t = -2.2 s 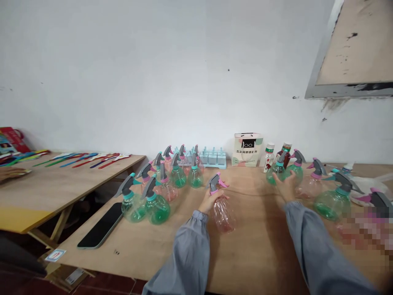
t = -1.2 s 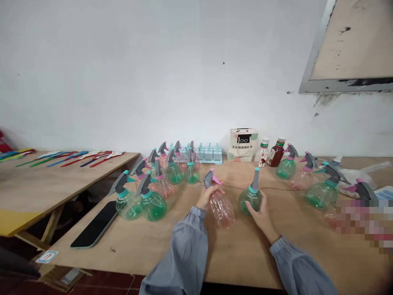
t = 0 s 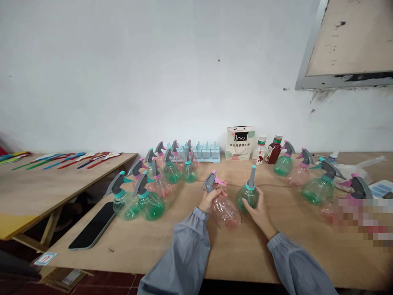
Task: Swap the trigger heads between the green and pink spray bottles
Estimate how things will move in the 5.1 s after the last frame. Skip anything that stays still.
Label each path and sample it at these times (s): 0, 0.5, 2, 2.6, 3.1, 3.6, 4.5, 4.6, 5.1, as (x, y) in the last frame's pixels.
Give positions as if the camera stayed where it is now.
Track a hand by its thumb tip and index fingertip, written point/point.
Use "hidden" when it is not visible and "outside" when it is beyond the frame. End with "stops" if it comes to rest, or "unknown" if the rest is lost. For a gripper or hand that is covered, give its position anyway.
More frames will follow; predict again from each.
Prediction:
pink spray bottle with pink trigger: (223, 207) (218, 203) (185, 183) stops
green spray bottle with teal trigger: (248, 196) (248, 196) (220, 204) (213, 206) (214, 212) (217, 215) (217, 217) (215, 219) (214, 218)
pink spray bottle with pink trigger: (341, 208) (341, 208) (341, 208) (278, 197) (246, 191) stops
left hand: (222, 189)/(223, 185) (222, 187)/(220, 183) (230, 195)/(226, 179) (218, 189)/(218, 183) (214, 187)/(216, 183) (215, 187)/(216, 188) (213, 188)/(216, 188) (214, 187)/(215, 190) (216, 187)/(218, 191)
right hand: (244, 199)/(253, 187) (244, 199)/(253, 187) (279, 205)/(289, 194) unknown

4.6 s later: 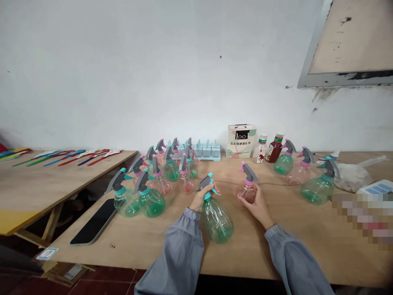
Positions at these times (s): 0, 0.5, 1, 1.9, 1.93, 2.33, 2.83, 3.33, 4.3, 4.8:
green spray bottle with teal trigger: (216, 216) (215, 216) (181, 204) (180, 200) stops
pink spray bottle with pink trigger: (247, 190) (247, 189) (248, 190) (247, 192) (246, 192) (243, 193) (225, 201) (222, 207) (223, 216) hidden
green spray bottle with teal trigger: (318, 188) (318, 188) (318, 188) (318, 188) (318, 188) (318, 188) (318, 188) (318, 187) (252, 184) (251, 184)
left hand: (214, 184)/(216, 188) (217, 184)/(218, 189) (186, 182)/(183, 185) (173, 181)/(169, 183) (173, 181)/(169, 183) (190, 194)/(177, 197) (233, 189)/(224, 173) (220, 179)/(225, 176) (218, 191)/(220, 185) unknown
right hand: (240, 197)/(252, 183) (240, 197)/(252, 183) (240, 197)/(251, 183) (239, 198)/(250, 184) (238, 199)/(250, 184) (238, 200)/(247, 187) (248, 201)/(252, 187) (304, 188)/(331, 187) (248, 191)/(259, 181) (248, 191)/(258, 181)

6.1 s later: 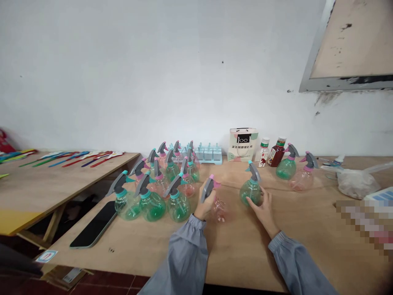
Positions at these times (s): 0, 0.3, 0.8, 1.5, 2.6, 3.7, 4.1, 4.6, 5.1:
pink spray bottle with pink trigger: (217, 206) (215, 190) (214, 172) (211, 168) (208, 163) stops
green spray bottle with teal trigger: (251, 190) (251, 191) (252, 191) (249, 192) (235, 196) (226, 218) stops
pink spray bottle with pink trigger: (303, 176) (303, 176) (303, 176) (303, 176) (303, 176) hidden (255, 195) stops
left hand: (217, 190)/(216, 184) (218, 173)/(215, 170) (217, 167)/(205, 158) (216, 172)/(206, 163) (243, 199)/(230, 174) (223, 190)/(229, 183) (225, 192)/(230, 187) (221, 193)/(225, 187) (223, 194)/(227, 191)
right hand: (249, 196)/(258, 186) (249, 196)/(258, 186) (248, 197)/(258, 187) (247, 197)/(257, 187) (227, 211)/(232, 196) unknown

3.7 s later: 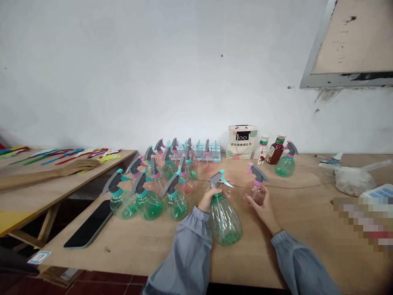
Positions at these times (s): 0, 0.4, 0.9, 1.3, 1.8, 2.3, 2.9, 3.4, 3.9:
green spray bottle with teal trigger: (225, 217) (226, 218) (226, 216) (226, 217) (227, 216) (225, 212) (212, 196) (211, 189) (206, 173)
left hand: (222, 189)/(228, 182) (224, 191)/(229, 186) (220, 191)/(224, 186) (222, 193)/(226, 189) (220, 191)/(224, 190) (219, 188)/(222, 188) (222, 184)/(207, 168) (216, 193)/(207, 183) (213, 175)/(200, 171)

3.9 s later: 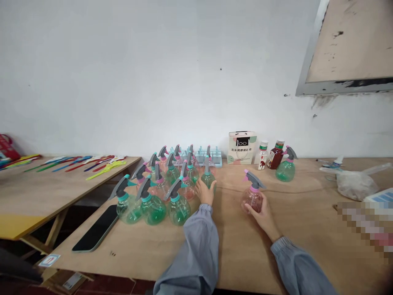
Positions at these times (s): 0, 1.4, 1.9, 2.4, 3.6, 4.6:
pink spray bottle with pink trigger: (252, 199) (224, 210) (222, 209) (219, 212) hidden (223, 211)
green spray bottle with pink trigger: (286, 169) (286, 169) (285, 169) (257, 200) (245, 204) (246, 204)
left hand: (214, 180)/(202, 176) (227, 198)/(218, 180) (226, 192)/(220, 182) (226, 194)/(223, 180) unknown
right hand: (246, 204)/(257, 191) (254, 192)/(259, 185) (283, 164)/(292, 163) (253, 197)/(261, 190) (242, 204)/(247, 194) (242, 204)/(247, 193)

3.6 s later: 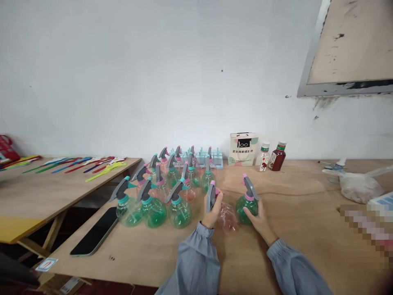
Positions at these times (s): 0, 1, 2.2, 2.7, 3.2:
pink spray bottle with pink trigger: hidden (226, 215) (205, 194) stops
green spray bottle with pink trigger: (247, 206) (248, 206) (246, 206) (240, 211) (235, 215)
right hand: (244, 206)/(249, 196) (243, 206)/(249, 196) (244, 206)/(250, 196) (237, 214)/(242, 200) (233, 203)/(237, 184)

